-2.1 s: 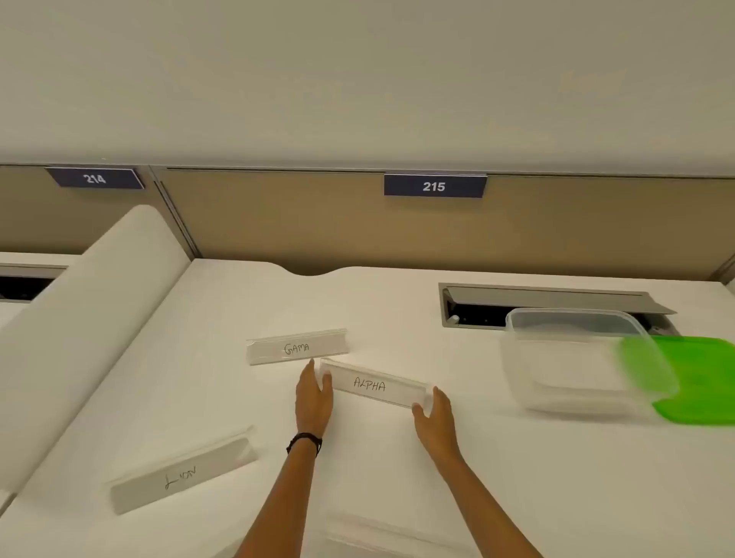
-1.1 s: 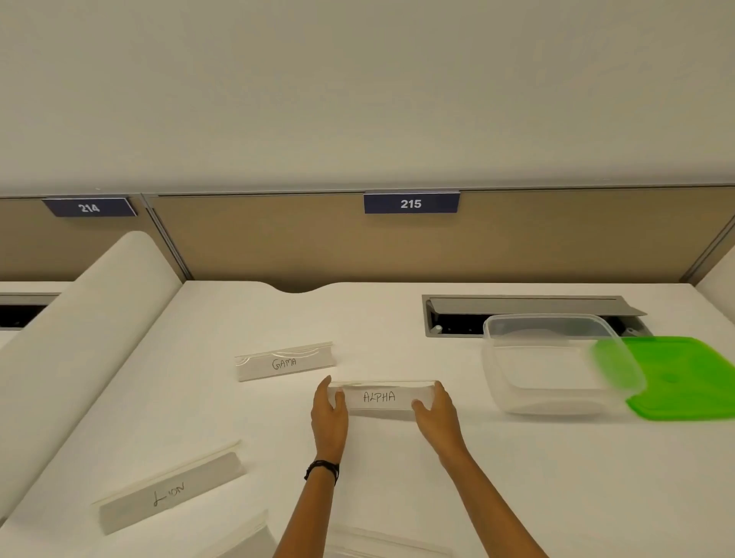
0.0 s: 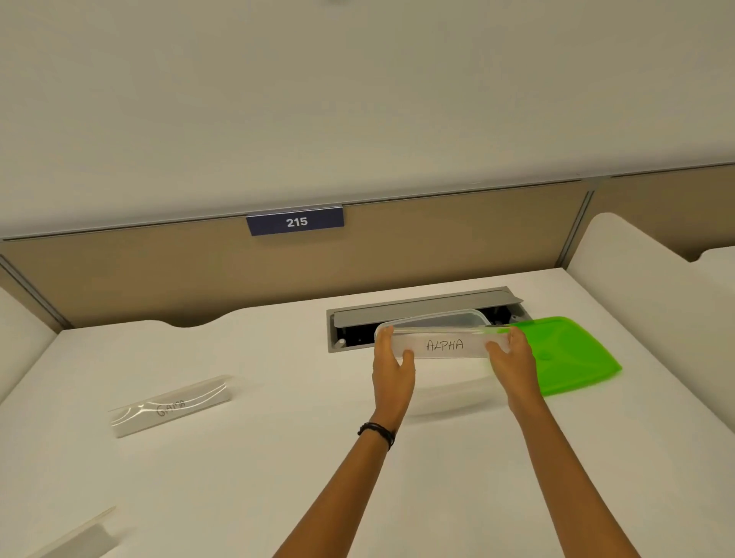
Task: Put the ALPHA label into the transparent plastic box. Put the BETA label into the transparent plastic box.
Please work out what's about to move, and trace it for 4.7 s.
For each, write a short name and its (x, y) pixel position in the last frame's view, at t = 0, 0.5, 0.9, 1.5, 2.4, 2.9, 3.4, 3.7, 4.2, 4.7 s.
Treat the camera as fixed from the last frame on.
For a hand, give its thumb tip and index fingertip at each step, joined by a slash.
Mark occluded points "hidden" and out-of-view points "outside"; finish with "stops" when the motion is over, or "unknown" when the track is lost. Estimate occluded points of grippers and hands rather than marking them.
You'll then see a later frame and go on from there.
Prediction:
ALPHA name label: (448, 343) (446, 362) (446, 378) (447, 381) (445, 396) stops
BETA name label: outside outside outside outside outside outside outside outside outside (300, 529)
left hand: (406, 349)/(391, 322) (425, 357)/(404, 351) (429, 372)/(406, 370) (432, 366)/(413, 386) (403, 378)/(406, 369) (265, 509)/(271, 483) outside outside outside (234, 545)/(223, 513)
right hand: (489, 342)/(507, 326) (482, 341)/(490, 348) (476, 356)/(483, 358) (488, 361)/(486, 363) (468, 352)/(459, 345) (405, 461)/(388, 451) outside outside outside (350, 541)/(363, 509)

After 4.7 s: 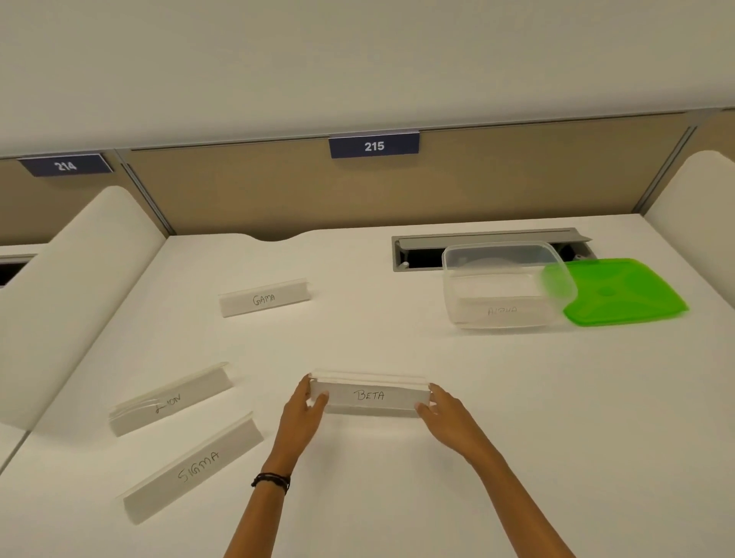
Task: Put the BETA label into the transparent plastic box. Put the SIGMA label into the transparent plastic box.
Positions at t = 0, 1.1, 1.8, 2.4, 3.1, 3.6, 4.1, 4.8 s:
BETA name label: (371, 395) (507, 267) (514, 285) (510, 300) (509, 306) (504, 309) stops
SIGMA name label: (195, 467) (195, 467) (195, 467) (195, 467) (195, 467) (195, 467) (195, 467) (222, 458)
left hand: (326, 390)/(315, 371) (464, 271)/(449, 248) (464, 282)/(470, 286) (471, 289)/(469, 289) (473, 285)/(476, 287) (450, 281)/(456, 272) (308, 340)/(312, 326) (206, 472)/(196, 433)
right hand: (417, 400)/(426, 384) (560, 272)/(562, 263) (562, 276)/(560, 278) (556, 287)/(551, 287) (551, 281)/(546, 282) (516, 288)/(504, 265) (417, 324)/(403, 295) (300, 393)/(270, 375)

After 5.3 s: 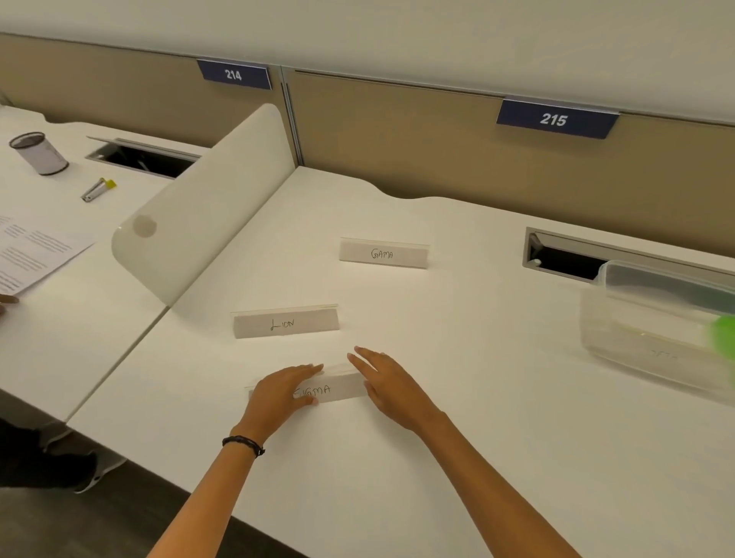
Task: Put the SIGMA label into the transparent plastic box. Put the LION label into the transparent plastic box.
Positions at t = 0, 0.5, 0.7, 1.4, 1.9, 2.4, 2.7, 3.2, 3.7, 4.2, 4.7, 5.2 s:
SIGMA name label: (311, 388) (342, 388) (363, 378) (473, 364) (603, 286) (669, 288) (648, 314) (650, 321) (654, 325) stops
left hand: (317, 398)/(319, 363) (343, 397)/(348, 365) (365, 386)/(371, 354) (459, 369)/(470, 340) (462, 350)/(445, 318) (460, 348)/(447, 324) (460, 348)/(448, 323) (456, 347)/(446, 325) (446, 352)/(446, 329) (328, 309)/(326, 289) (292, 320)/(283, 306) (294, 325)/(293, 303)
right hand: (373, 374)/(353, 347) (377, 375)/(369, 343) (396, 375)/(389, 347) (494, 376)/(487, 336) (621, 320)/(639, 284) (698, 320)/(704, 288) (691, 333)/(682, 305) (688, 318)/(672, 302) (638, 284)/(644, 264) (463, 297)/(457, 280) (367, 310)/(360, 293) (343, 327)/(332, 299)

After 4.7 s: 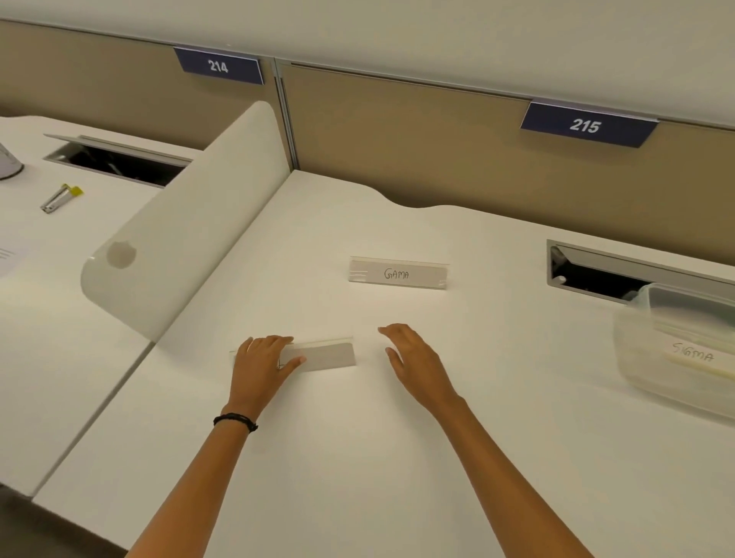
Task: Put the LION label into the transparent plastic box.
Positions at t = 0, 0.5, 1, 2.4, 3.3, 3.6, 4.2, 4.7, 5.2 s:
LION name label: (294, 357) (293, 357) (293, 356) (384, 373) (530, 397) (592, 377) outside outside (704, 340)
left hand: (302, 358)/(290, 340) (305, 362)/(301, 335) (303, 358)/(299, 337) (399, 400)/(392, 373) (443, 397)/(452, 354) (498, 403)/(494, 365) (521, 399)/(498, 364) stops
right hand: (390, 347)/(380, 327) (362, 365)/(348, 333) (355, 358)/(343, 329) (413, 383)/(404, 354) (559, 418)/(556, 375) (622, 406)/(620, 362) outside outside outside

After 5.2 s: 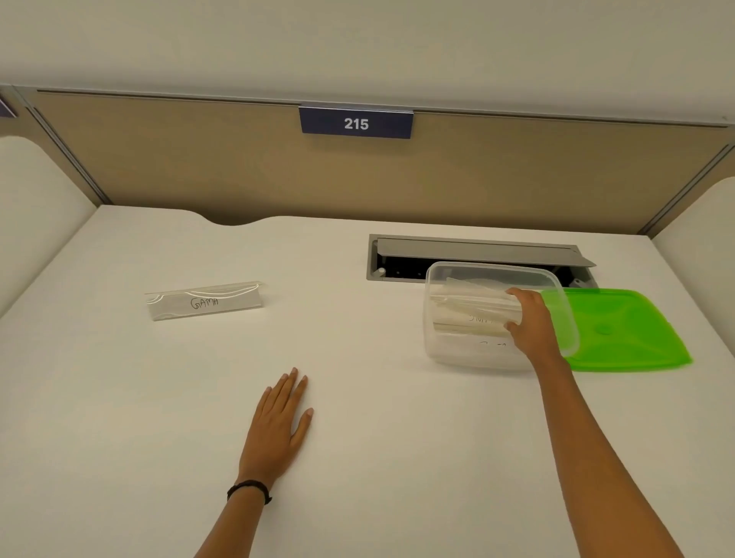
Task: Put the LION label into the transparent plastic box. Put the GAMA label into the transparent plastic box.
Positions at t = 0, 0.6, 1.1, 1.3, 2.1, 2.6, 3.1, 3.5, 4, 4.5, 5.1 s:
GAMA name label: (204, 301) (204, 301) (204, 301) (204, 301) (204, 301) (206, 308) (213, 320) (240, 347) (294, 384) (353, 393) (464, 308)
left hand: (309, 407)/(303, 374) (308, 408)/(304, 374) (305, 407)/(302, 374) (295, 408)/(300, 380) (191, 319)/(193, 287) (200, 316)/(200, 294) (208, 329)/(202, 313) (232, 359)/(227, 345) (293, 402)/(292, 382) (334, 410)/(343, 369) (333, 410)/(318, 374)
right hand: (506, 324)/(507, 292) (499, 306)/(487, 291) (385, 339)/(368, 329) (335, 375)/(323, 365) (283, 390)/(272, 377) (283, 390)/(272, 378) (284, 389)/(273, 376) (285, 388)/(277, 360) (313, 399)/(312, 368) (366, 411)/(365, 367) (486, 347)/(499, 310)

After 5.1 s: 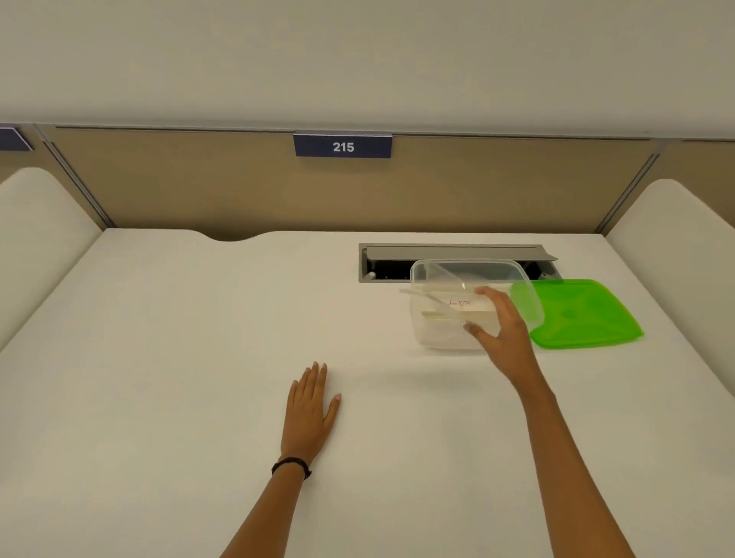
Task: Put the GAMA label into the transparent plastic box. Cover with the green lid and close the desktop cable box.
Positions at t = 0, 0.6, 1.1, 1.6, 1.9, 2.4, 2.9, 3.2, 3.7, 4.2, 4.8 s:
GAMA name label: (446, 293) (477, 286) (462, 297) (462, 318) (465, 324) (466, 327) (466, 327) (466, 327) (466, 327) (466, 327) hidden
green plastic lid: (574, 313) (574, 313) (574, 313) (574, 313) (574, 313) (574, 313) (576, 330) (597, 370) (586, 363) (540, 316) (436, 284)
left hand: (337, 395)/(321, 364) (337, 394)/(326, 366) (336, 392)/(326, 366) (334, 395)/(326, 366) (334, 395)/(326, 366) (336, 394)/(326, 367) (336, 393)/(326, 367) (336, 394)/(326, 367) (330, 398)/(325, 370) (359, 390)/(356, 363) (387, 341)/(373, 314)
right hand: (466, 324)/(474, 292) (489, 309)/(490, 281) (483, 313)/(477, 284) (484, 325)/(474, 302) (486, 324)/(472, 308) (543, 337)/(553, 312) (533, 366)/(543, 357) (548, 397)/(549, 396) (573, 406)/(573, 403) (562, 386)/(564, 378) (547, 343)/(545, 336)

